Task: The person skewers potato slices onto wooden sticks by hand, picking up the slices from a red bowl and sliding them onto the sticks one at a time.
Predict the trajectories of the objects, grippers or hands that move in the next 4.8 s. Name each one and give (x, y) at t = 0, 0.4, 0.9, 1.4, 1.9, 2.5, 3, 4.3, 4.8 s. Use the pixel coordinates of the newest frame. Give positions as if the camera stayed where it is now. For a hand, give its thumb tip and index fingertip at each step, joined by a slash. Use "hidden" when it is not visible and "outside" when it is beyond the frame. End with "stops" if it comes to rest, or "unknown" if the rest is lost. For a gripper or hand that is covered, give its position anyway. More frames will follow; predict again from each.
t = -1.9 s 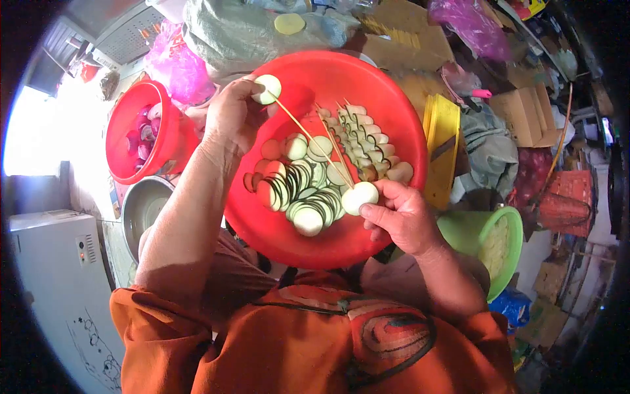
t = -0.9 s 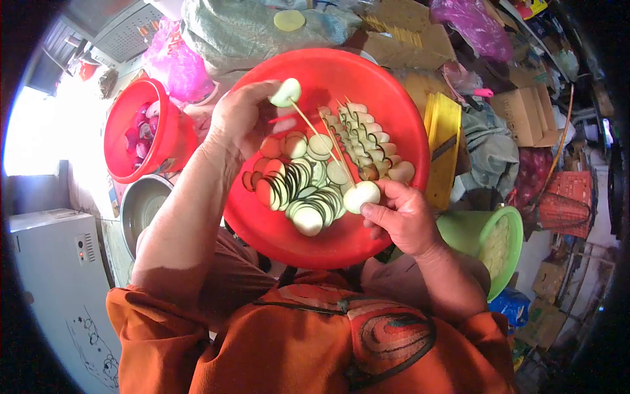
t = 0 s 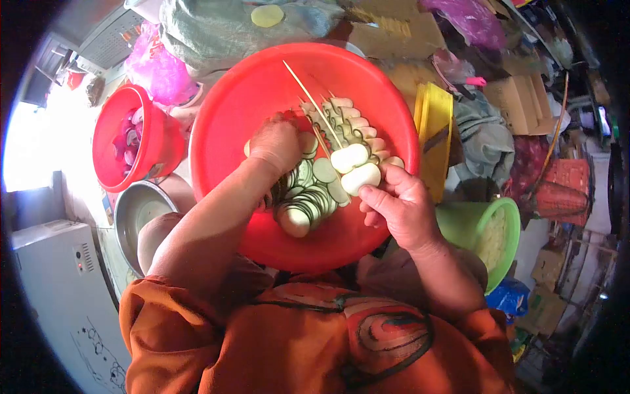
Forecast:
wooden skewer: (333, 136) (329, 151) (305, 151) (310, 152) (327, 144) (338, 137) (334, 145) (299, 155) (310, 142)
pale round vegetable slice: (360, 178) (360, 192) (348, 201) (349, 199) (356, 185) (365, 181) (363, 188) (338, 204) (344, 187)
pale round vegetable slice: (349, 158) (347, 173) (333, 182) (336, 180) (344, 166) (354, 161) (351, 168) (325, 186) (331, 168)
pale round vegetable slice: hidden (288, 100) (238, 79) (260, 88) (330, 147) (341, 141) (337, 148) (309, 168) (317, 149)
pale round vegetable slice: hidden hidden hidden hidden hidden hidden (306, 124) (250, 97) (301, 127)
left hand: (303, 140)/(296, 133) (278, 93)/(282, 95) (225, 78)/(228, 66) (241, 74)/(252, 74) (322, 125)/(326, 133) (307, 149)/(295, 138) (302, 121)/(301, 120) (234, 83)/(247, 85) (274, 108)/(280, 115)
right hand: (365, 187)/(358, 178) (364, 200)/(359, 194) (350, 211)/(345, 198) (352, 208)/(346, 196) (358, 195)/(355, 189) (368, 192)/(362, 183) (366, 197)/(361, 189) (340, 213)/(336, 201) (345, 198)/(341, 188)

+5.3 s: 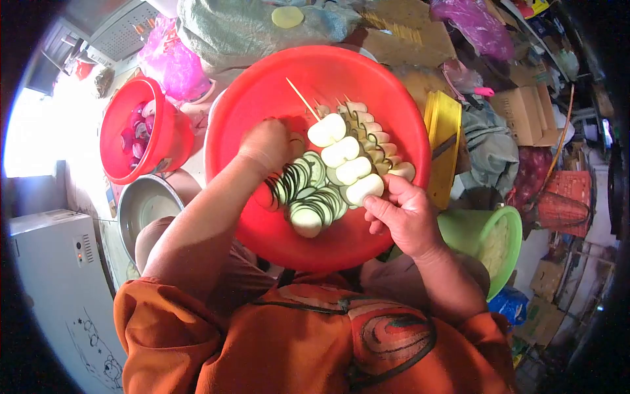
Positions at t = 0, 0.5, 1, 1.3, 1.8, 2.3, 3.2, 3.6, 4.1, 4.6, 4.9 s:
wooden skewer: (336, 146) (320, 153) (319, 155) (323, 155) (331, 147) (339, 143) (314, 154) (316, 153) (325, 149) (337, 145) (336, 152)
pale round vegetable slice: (364, 189) (357, 204) (357, 203) (358, 202) (362, 194) (367, 186) (353, 206) (354, 203) (359, 198) (367, 190) (365, 195)
pale round vegetable slice: (353, 170) (345, 186) (344, 185) (345, 184) (350, 175) (355, 167) (340, 187) (341, 184) (346, 180) (355, 170) (354, 176)
pale round vegetable slice: (341, 152) (329, 166) (329, 167) (331, 166) (337, 157) (343, 150) (325, 169) (326, 166) (333, 161) (342, 153) (340, 159)
pale round vegetable slice: (327, 130) (313, 144) (312, 145) (316, 143) (325, 137) (333, 131) (312, 150) (313, 148) (321, 143) (331, 136) (330, 140)
pale round vegetable slice: hidden (255, 86) (265, 89) (278, 94) (315, 122) (322, 118) (297, 135) (298, 133) (311, 130) (323, 123) (320, 130)
pale round vegetable slice: hidden hidden hidden hidden hidden hidden (250, 83) (262, 91) (301, 116) (314, 111) (311, 118)
left hand: (291, 141)/(283, 135) (246, 76)/(249, 70) (254, 76)/(261, 73) (268, 81)/(277, 84) (312, 112)/(317, 119) (292, 143)/(287, 134) (234, 78)/(237, 69) (247, 78)/(256, 72) (293, 104)/(298, 113) (292, 143)/(284, 137) (293, 138)/(281, 130)
right hand: (368, 197)/(363, 191) (362, 212)/(356, 204) (362, 210)/(355, 203) (361, 211)/(355, 202) (362, 205)/(359, 196) (369, 194)/(364, 187) (357, 214)/(351, 204) (356, 211)/(352, 203) (360, 207)/(355, 197) (369, 198)/(365, 191) (370, 203)/(365, 197)

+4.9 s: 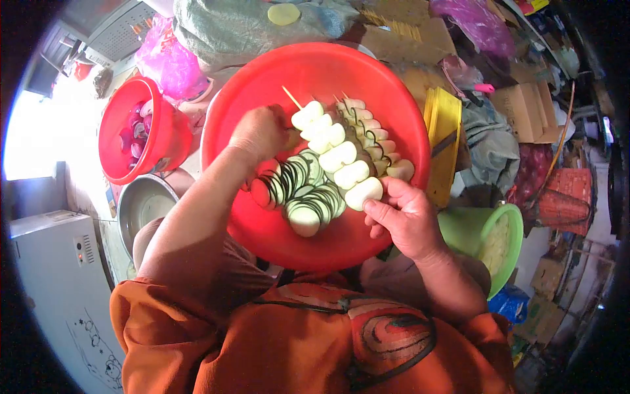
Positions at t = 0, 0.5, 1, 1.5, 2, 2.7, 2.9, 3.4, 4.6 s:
wooden skewer: (333, 150) (327, 159) (318, 152) (319, 153) (322, 152) (335, 146) (336, 149) (332, 155) (316, 150)
pale round vegetable slice: (363, 193) (357, 199) (355, 203) (355, 201) (357, 201) (365, 190) (366, 192) (361, 197) (354, 202)
pale round vegetable slice: (351, 174) (344, 181) (343, 184) (342, 183) (344, 183) (353, 172) (354, 173) (349, 178) (341, 184)
pale round vegetable slice: (338, 157) (331, 164) (328, 166) (327, 165) (331, 165) (340, 154) (341, 156) (336, 161) (327, 165)
pale round vegetable slice: (327, 138) (319, 146) (316, 147) (315, 146) (319, 145) (330, 135) (331, 137) (325, 143) (314, 147)
pale round vegetable slice: (317, 127) (309, 135) (304, 134) (302, 133) (309, 132) (320, 125) (321, 126) (316, 132) (302, 135)
pale round vegetable slice: (307, 115) (299, 124) (293, 120) (291, 119) (298, 118) (313, 113) (314, 115) (308, 121) (292, 122)
pale round vegetable slice: (290, 138) (275, 113) (256, 81) (268, 90) (288, 103) (304, 102) (305, 105) (299, 111) (281, 109)
pale round vegetable slice: hidden hidden hidden hidden hidden hidden hidden (286, 134) (271, 95)
left hand: (290, 136)/(279, 128) (282, 124)/(279, 117) (242, 72)/(245, 68) (253, 76)/(261, 73) (278, 95)/(287, 101) (285, 142)/(278, 134) (284, 138)/(278, 129) (270, 141)/(269, 136) (257, 82)/(267, 77)
right hand: (368, 202)/(363, 196) (360, 209)/(354, 199) (359, 212)/(354, 202) (358, 210)/(353, 200) (359, 210)/(354, 197) (368, 199)/(364, 192) (369, 200)/(365, 195) (365, 206)/(360, 197) (357, 212)/(352, 201)

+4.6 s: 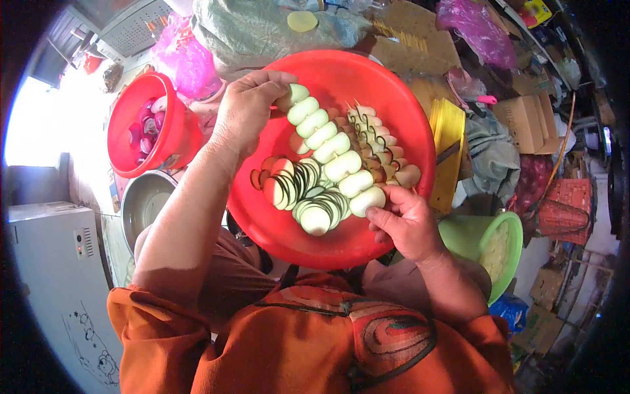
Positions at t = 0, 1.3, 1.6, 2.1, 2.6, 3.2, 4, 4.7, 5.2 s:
pale round vegetable slice: (312, 123) (310, 129) (315, 111) (322, 111) (329, 121) (330, 129) (331, 131) (338, 126) (337, 128)
pale round vegetable slice: (302, 110) (302, 116) (308, 96) (319, 96) (324, 104) (325, 110) (326, 115) (333, 110) (333, 112)
pale round vegetable slice: (292, 97) (297, 100) (305, 82) (331, 83) (341, 93) (340, 97) (318, 98) (328, 97) (349, 101)
left hand: (280, 84)/(289, 79) (291, 96)/(299, 100) (316, 121)/(323, 117) (337, 138)/(341, 129) (327, 129)/(331, 121) (314, 113)/(320, 111) (284, 91)/(293, 91) (298, 95)/(310, 102) (354, 158)/(356, 154)
right hand: (370, 210)/(365, 200) (365, 222)/(363, 214) (370, 214)/(366, 207) (371, 211)/(366, 202) (375, 214)/(370, 204) (373, 216)/(369, 211) (378, 213)/(374, 212) (383, 210)/(377, 205) (385, 211)/(377, 198)

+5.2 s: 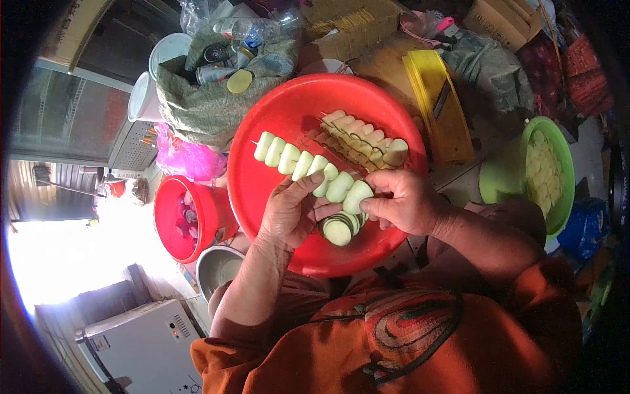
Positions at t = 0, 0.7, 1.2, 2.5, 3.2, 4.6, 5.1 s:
wooden skewer: (312, 169) (317, 156) (367, 130) (367, 135) stops
wooden skewer: hidden hidden (342, 159) (342, 159) (330, 161) (354, 210) (361, 210)
wooden skewer: hidden hidden (352, 157) (352, 157) (338, 159) (379, 201) (376, 198)
pale round vegetable slice: (357, 197) (361, 184) (401, 149) (397, 159) stops
pale round vegetable slice: (340, 187) (345, 174) (389, 141) (387, 149) stops
pale round vegetable slice: (325, 179) (332, 166) (379, 135) (379, 141) stops
pale round vegetable slice: (315, 169) (320, 157) (369, 128) (370, 134) stops
pale round vegetable slice: (302, 166) (307, 151) (360, 124) (361, 130) stops
pale round vegetable slice: (288, 160) (294, 144) (349, 118) (352, 123) stops
pale round vegetable slice: (275, 152) (281, 136) (340, 113) (342, 118) stops
pale round vegetable slice: (264, 146) (270, 131) (331, 109) stops
pale round vegetable slice: hidden hidden hidden hidden hidden (274, 193) (290, 193)
left hand: (315, 174)/(324, 167) (301, 164)/(312, 159) (286, 173)/(281, 163) (283, 206)/(273, 189) (273, 195)/(264, 179) (261, 190)/(262, 182) (272, 186)/(278, 180)
right hand: (365, 204)/(356, 195) (366, 192)/(361, 189) (405, 156)/(404, 159) (314, 196)/(337, 184) (326, 189)/(331, 180) (365, 242)/(360, 234) (357, 231)/(355, 224)

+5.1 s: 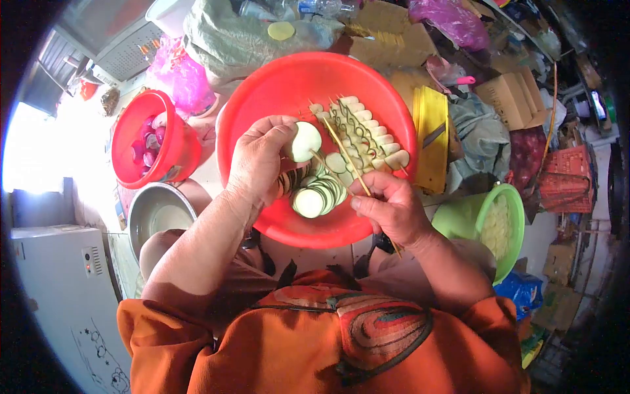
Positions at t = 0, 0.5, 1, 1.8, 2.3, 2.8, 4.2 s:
wooden skewer: (348, 190) (344, 183) (318, 141) (354, 143) (330, 156) (335, 158) (352, 144)
wooden skewer: (363, 185) (360, 179) (367, 179) (386, 180) (375, 190) (378, 184) (388, 179)
pale round vegetable slice: (302, 142) (324, 155) (315, 138) (375, 167) (364, 190) (367, 189) (380, 173)
pale round vegetable slice: hidden hidden hidden hidden (273, 96) (285, 101) (366, 149)
left hand: (290, 127)/(296, 125) (309, 132)/(313, 137) (302, 120)/(308, 126) (329, 167)/(332, 161) (261, 90)/(266, 85) (269, 88)/(277, 82) (353, 184)/(365, 157)
right hand: (356, 200)/(353, 195) (351, 191)/(349, 188) (356, 191)/(355, 190) (386, 179)/(379, 179) (375, 200)/(370, 198) (378, 198)/(370, 193) (389, 183)/(383, 184)

